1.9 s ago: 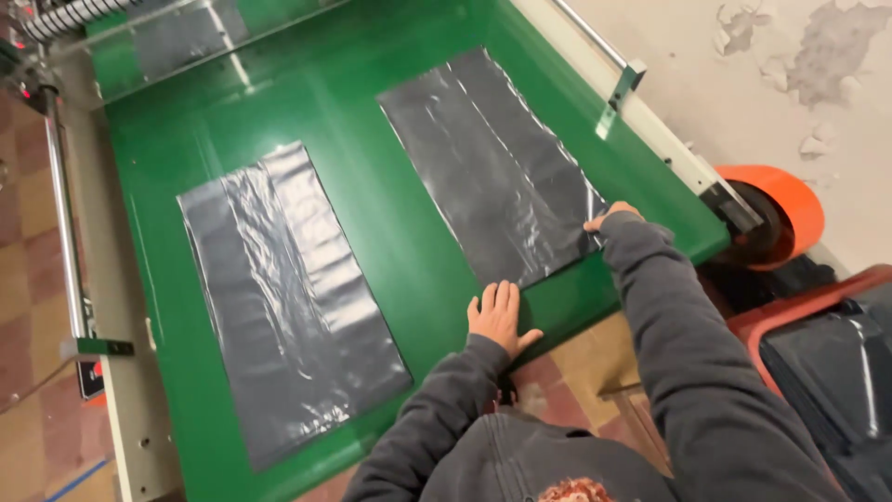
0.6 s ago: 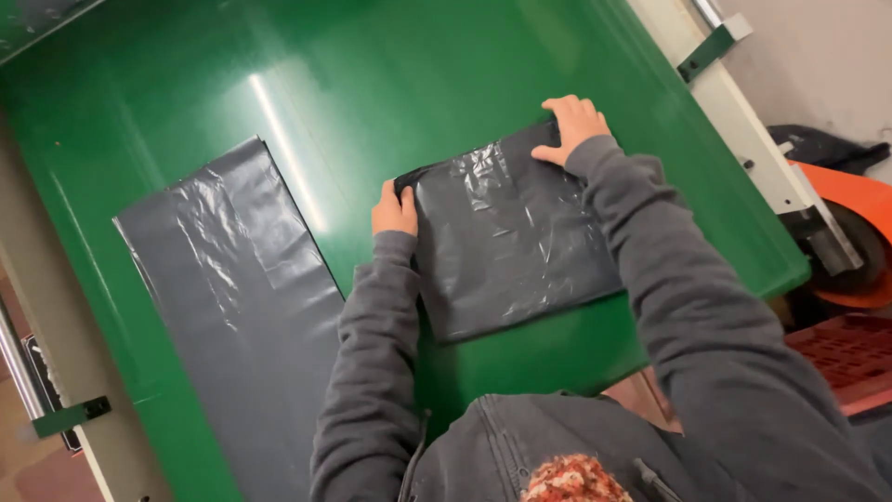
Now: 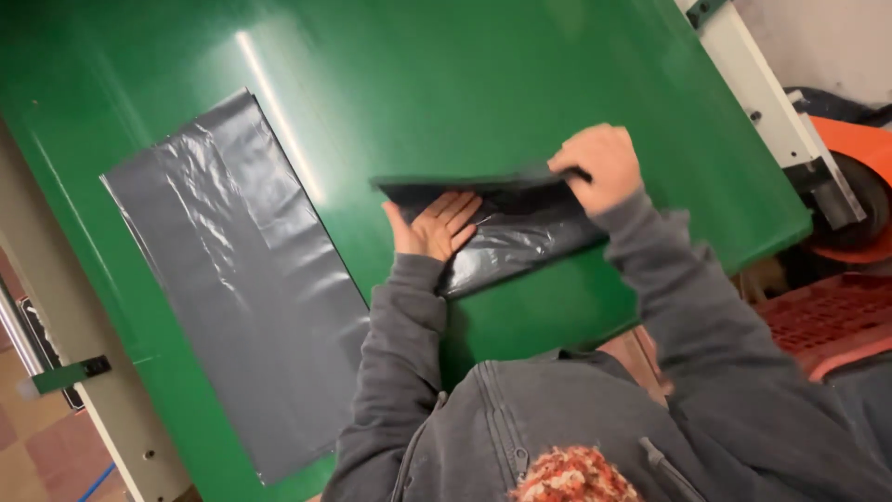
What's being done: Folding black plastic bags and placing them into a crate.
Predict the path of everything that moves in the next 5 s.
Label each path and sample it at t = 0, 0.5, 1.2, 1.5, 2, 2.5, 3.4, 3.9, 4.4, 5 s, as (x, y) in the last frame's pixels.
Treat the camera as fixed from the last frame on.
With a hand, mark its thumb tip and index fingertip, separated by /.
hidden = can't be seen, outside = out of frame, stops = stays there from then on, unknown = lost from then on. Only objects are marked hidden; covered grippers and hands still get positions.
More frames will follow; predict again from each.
black plastic bag: (509, 226) (498, 221) (527, 236) (537, 241) (543, 272) stops
black plastic bag: (240, 279) (240, 279) (240, 279) (240, 279) (236, 390) (245, 422) (312, 288) (289, 303) (318, 312) (379, 297)
left hand: (385, 199)/(454, 188) (446, 275)/(420, 245) (483, 223)/(484, 234) (502, 229)/(478, 229) (401, 456)/(355, 411) (366, 473)/(358, 458) (220, 265)/(199, 264) (203, 314)/(271, 286) (318, 375)/(309, 371) (359, 289)/(333, 288)
right hand: (563, 169)/(556, 160) (582, 230)/(566, 223) (553, 258)/(546, 251) (581, 255)/(577, 254) (436, 382)/(413, 361) (431, 415)/(418, 414) (346, 204)/(343, 176) (375, 276)/(361, 274) (349, 370)/(320, 344) (406, 296)/(407, 294)

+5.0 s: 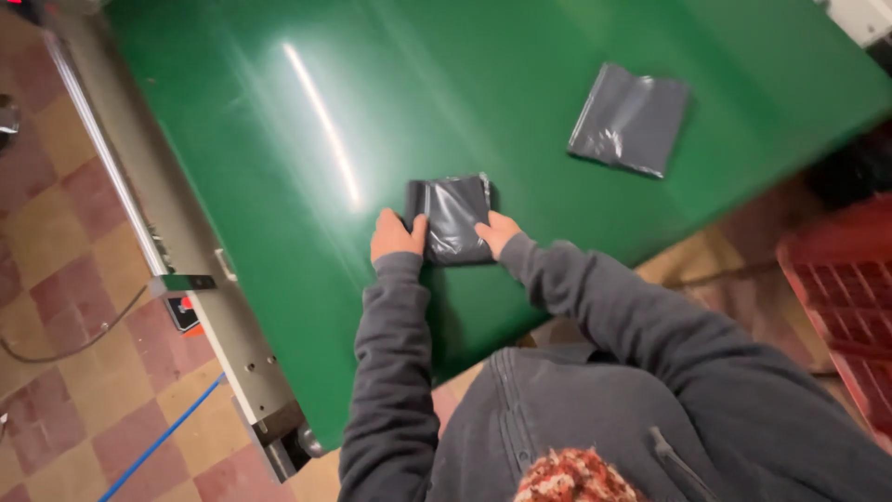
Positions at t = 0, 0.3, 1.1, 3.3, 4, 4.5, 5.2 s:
black plastic bag: (630, 120) (630, 120) (630, 172) hidden hidden hidden hidden
black plastic bag: (452, 219) (505, 197) (625, 126) hidden hidden hidden hidden
black plastic bag: hidden hidden hidden (590, 28) (573, 83) (593, 111) (607, 116)
left hand: (429, 218)/(403, 221) (474, 202)/(457, 202) (587, 119)/(569, 111) (661, 244)/(636, 213) (664, 233)/(619, 197) (608, 223)/(600, 213) (501, 115)/(488, 119)
right hand: (476, 224)/(476, 222) (528, 199)/(543, 177) (643, 124)/(678, 52) outside (705, 97)/(737, 67) (833, 5)/(774, 43) (609, 7)/outside

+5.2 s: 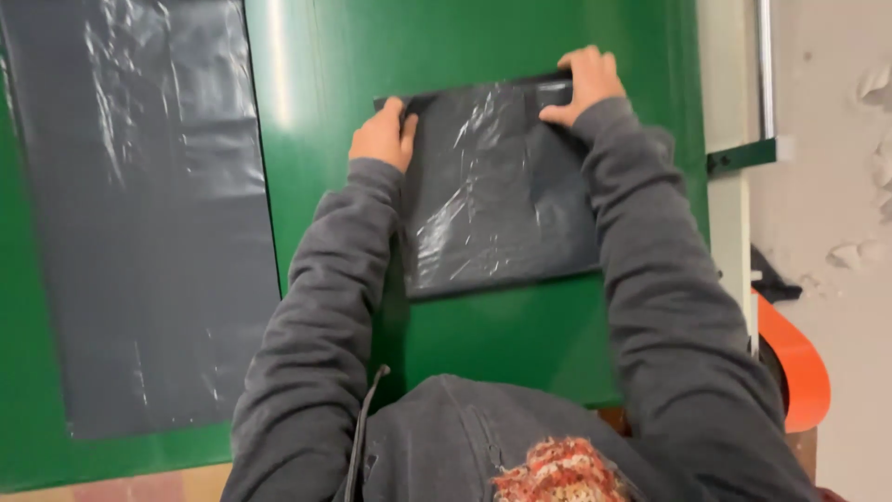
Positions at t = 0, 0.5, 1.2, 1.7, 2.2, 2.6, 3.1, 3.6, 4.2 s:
black plastic bag: (495, 188) (486, 181) (511, 205) (525, 239) (564, 252) (558, 257) stops
black plastic bag: (146, 209) (146, 209) (146, 209) (146, 209) (146, 209) (96, 361) (59, 357) (215, 226) (240, 137)
left hand: (414, 117)/(401, 112) (479, 162)/(457, 138) (446, 246)/(431, 202) (494, 222)/(486, 250) (503, 251)/(484, 236) (324, 415)/(291, 358) (273, 389)/(266, 375) (221, 174)/(215, 164) (227, 82)/(191, 61)
right hand: (548, 108)/(570, 59) (539, 115)/(552, 87) (572, 253)/(566, 228) (525, 291)/(523, 287) (598, 293)/(604, 281) (386, 375)/(366, 330) (340, 357)/(324, 353) (406, 177)/(412, 169) (361, 92)/(369, 67)

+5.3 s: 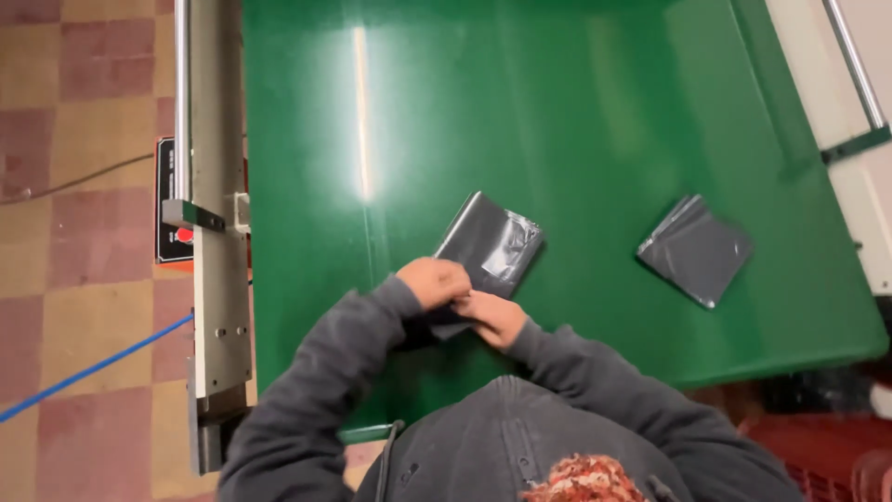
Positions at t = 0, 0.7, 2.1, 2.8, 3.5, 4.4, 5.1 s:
black plastic bag: (694, 251) (694, 251) (874, 385) outside outside hidden hidden
black plastic bag: (477, 262) (566, 235) outside outside outside outside hidden
black plastic bag: hidden hidden hidden hidden (878, 72) (878, 72) (693, 188)
left hand: (457, 285)/(459, 286) (525, 223)/(510, 214) outside (605, 341)/(607, 328) (649, 382)/(647, 367) (704, 338)/(698, 294) (714, 354)/(702, 307)
right hand: (473, 320)/(458, 303) (552, 247)/(568, 239) outside outside outside unknown

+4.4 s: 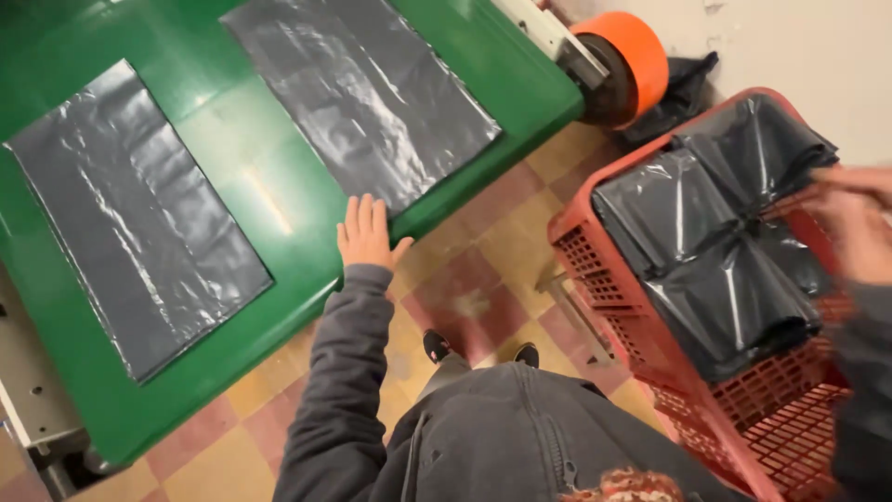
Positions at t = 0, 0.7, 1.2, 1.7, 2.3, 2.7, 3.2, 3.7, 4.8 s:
black plastic bag: (362, 91) (380, 96) (373, 112) (363, 121) (359, 107) (357, 117) (370, 114) (411, 137) (437, 161)
black plastic bag: (137, 220) (137, 220) (137, 220) (137, 220) (137, 220) (137, 220) (137, 220) (137, 220) (133, 280)
left hand: (409, 242)/(378, 203) (427, 253)/(399, 212) (379, 243)/(375, 235) (254, 99)/(246, 99) (327, 96)/(308, 72) (233, 124)/(293, 106) (340, 196)/(325, 167) (383, 180)/(388, 173) (256, 399)/(215, 367)

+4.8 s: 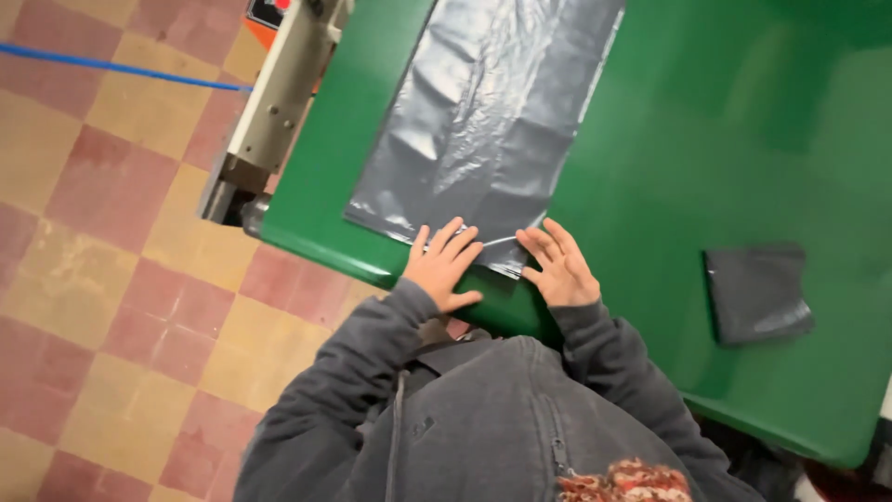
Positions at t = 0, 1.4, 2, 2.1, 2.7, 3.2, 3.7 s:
black plastic bag: (757, 294) (757, 294) (757, 294) (757, 294) (757, 294) (757, 294) (753, 231)
black plastic bag: (485, 119) (534, 139) (529, 140) (528, 143) (554, 188) (549, 175) (761, 217)
left hand: (477, 296)/(476, 243) (497, 17)/(483, 4) (435, 53)/(475, 77) (454, 79)/(464, 79) (545, 169)/(538, 183) (561, 140)/(543, 125) (781, 176)/(761, 164)
right hand: (569, 260)/(547, 222) (608, 80)/(631, 57) (599, 171)/(593, 155) (593, 178)/(589, 163) (538, 237)/(533, 223) (565, 202)/(564, 209) (826, 237)/(878, 241)

